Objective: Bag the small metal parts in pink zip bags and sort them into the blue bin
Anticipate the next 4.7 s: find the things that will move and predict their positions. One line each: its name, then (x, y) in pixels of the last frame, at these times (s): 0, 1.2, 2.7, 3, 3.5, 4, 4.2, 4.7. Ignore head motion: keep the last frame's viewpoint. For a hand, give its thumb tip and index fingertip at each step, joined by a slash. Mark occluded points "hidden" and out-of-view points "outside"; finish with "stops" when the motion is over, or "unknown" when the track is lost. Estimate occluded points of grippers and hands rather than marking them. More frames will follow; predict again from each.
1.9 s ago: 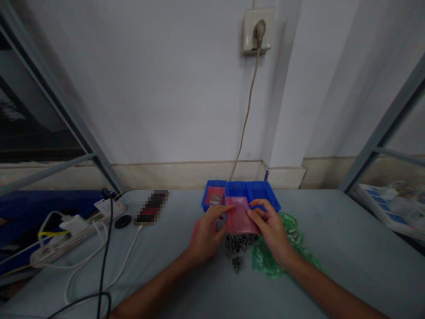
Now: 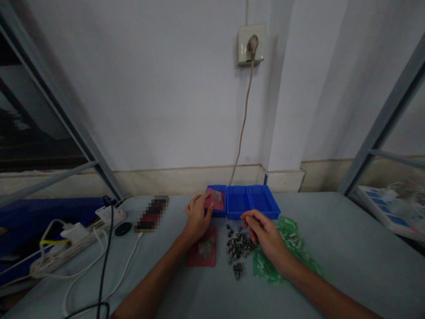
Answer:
left hand: (211, 204)/(211, 194) (218, 210)/(221, 208) (217, 215)/(226, 210) (215, 215)/(226, 211) (223, 218)/(228, 212) (226, 225)/(223, 229) stops

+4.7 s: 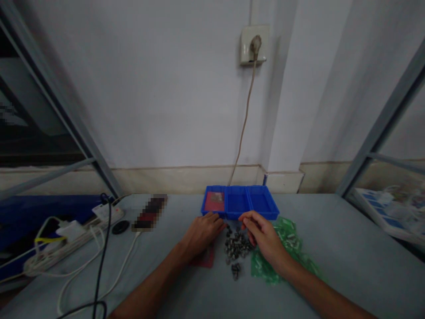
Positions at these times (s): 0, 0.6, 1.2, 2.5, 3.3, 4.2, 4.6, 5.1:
pink zip bag of metal parts: (206, 254) (208, 253) (224, 221) (234, 222) (237, 232) (236, 233) (236, 234) (232, 230)
left hand: (225, 226)/(220, 229) (226, 225)/(226, 225) (226, 235)/(232, 227) (223, 227)/(234, 220) (236, 226)/(237, 231) (235, 226)/(237, 227) (235, 225)/(238, 229) (230, 220)/(231, 226)
right hand: (243, 217)/(239, 221) (242, 218)/(239, 222) (230, 243)/(229, 228) (237, 225)/(236, 227) (240, 222)/(241, 226) (238, 224)/(238, 226) (238, 225)/(237, 227) (240, 222)/(242, 229)

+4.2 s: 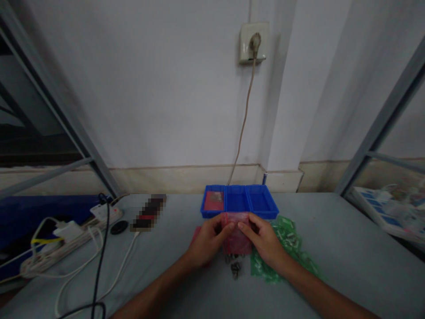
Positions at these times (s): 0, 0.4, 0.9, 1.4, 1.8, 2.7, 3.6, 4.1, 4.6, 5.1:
pink zip bag of metal parts: (236, 233) (236, 234) (231, 230) (230, 226) (231, 229) (237, 232) (226, 211) (233, 220) stops
left hand: (235, 225)/(237, 227) (235, 225)/(238, 228) (230, 219)/(231, 225) (227, 216)/(227, 225) (229, 218)/(228, 227) (221, 215)/(224, 204) unknown
right hand: (238, 223)/(237, 226) (238, 224)/(237, 226) (239, 222)/(242, 228) (240, 221)/(241, 228) (240, 221)/(244, 230) (242, 219)/(246, 228) (245, 216)/(244, 220) (240, 221)/(245, 230) (239, 223)/(243, 231) (238, 224)/(237, 226)

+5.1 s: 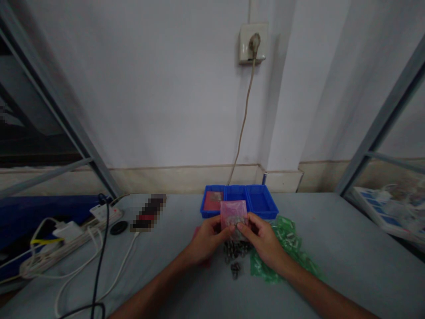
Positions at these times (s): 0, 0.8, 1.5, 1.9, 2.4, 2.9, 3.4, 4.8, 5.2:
pink zip bag of metal parts: (234, 220) (234, 216) (234, 217) (234, 218) (234, 217) (234, 217) (234, 216) (233, 224) (225, 219)
left hand: (236, 228)/(239, 223) (235, 226)/(237, 221) (235, 227)/(236, 224) (236, 228)/(238, 222) (235, 226)/(236, 223) (236, 227)/(236, 223) (235, 227)/(236, 224) (230, 225)/(233, 220) (226, 213)/(226, 221)
right hand: (237, 224)/(237, 226) (237, 225)/(238, 226) (237, 226)/(239, 228) (237, 226)/(238, 230) (236, 228)/(237, 231) (237, 227)/(240, 233) (238, 224)/(244, 231) (244, 214)/(243, 231) (242, 221)/(239, 218)

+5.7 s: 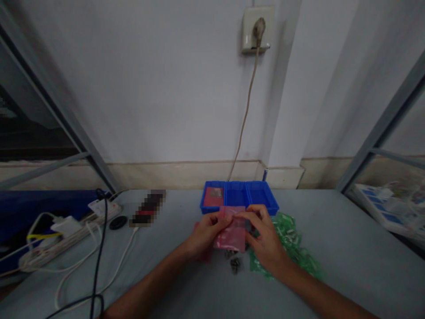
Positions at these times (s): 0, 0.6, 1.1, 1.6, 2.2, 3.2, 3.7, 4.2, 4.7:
pink zip bag of metal parts: (230, 229) (239, 212) (231, 218) (236, 218) (235, 212) (238, 221) (235, 207) (229, 215) (231, 221)
left hand: (231, 216)/(234, 226) (221, 216)/(227, 201) (229, 216)/(229, 221) (222, 211)/(234, 215) (223, 216)/(229, 206) (224, 211)/(229, 220) (224, 217)/(230, 206) (223, 208)/(224, 213) (221, 213)/(228, 208)
right hand: (241, 226)/(235, 217) (243, 212)/(248, 220) (247, 210)/(244, 216) (246, 212)/(242, 212) (245, 210)/(246, 206) (246, 211)/(242, 212) (247, 209)/(247, 205) (241, 215)/(240, 219) (242, 216)/(238, 213)

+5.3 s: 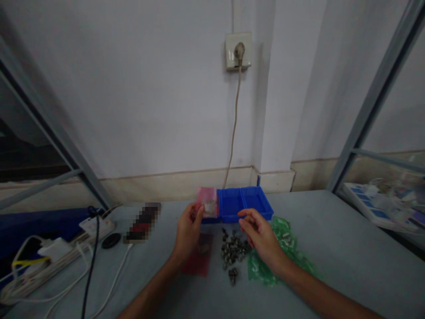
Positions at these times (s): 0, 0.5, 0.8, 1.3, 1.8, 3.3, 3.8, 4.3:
left hand: (205, 207)/(204, 206) (203, 209)/(204, 203) (206, 211)/(205, 203) (208, 212)/(208, 203) (212, 216)/(210, 203) (216, 217)/(214, 207) (220, 228)/(215, 236) (224, 233)/(218, 235)
right hand: (239, 218)/(239, 217) (240, 218)/(238, 220) (239, 218)/(237, 221) (239, 219)/(237, 223) (238, 220)/(237, 224) (237, 224)/(235, 228) stops

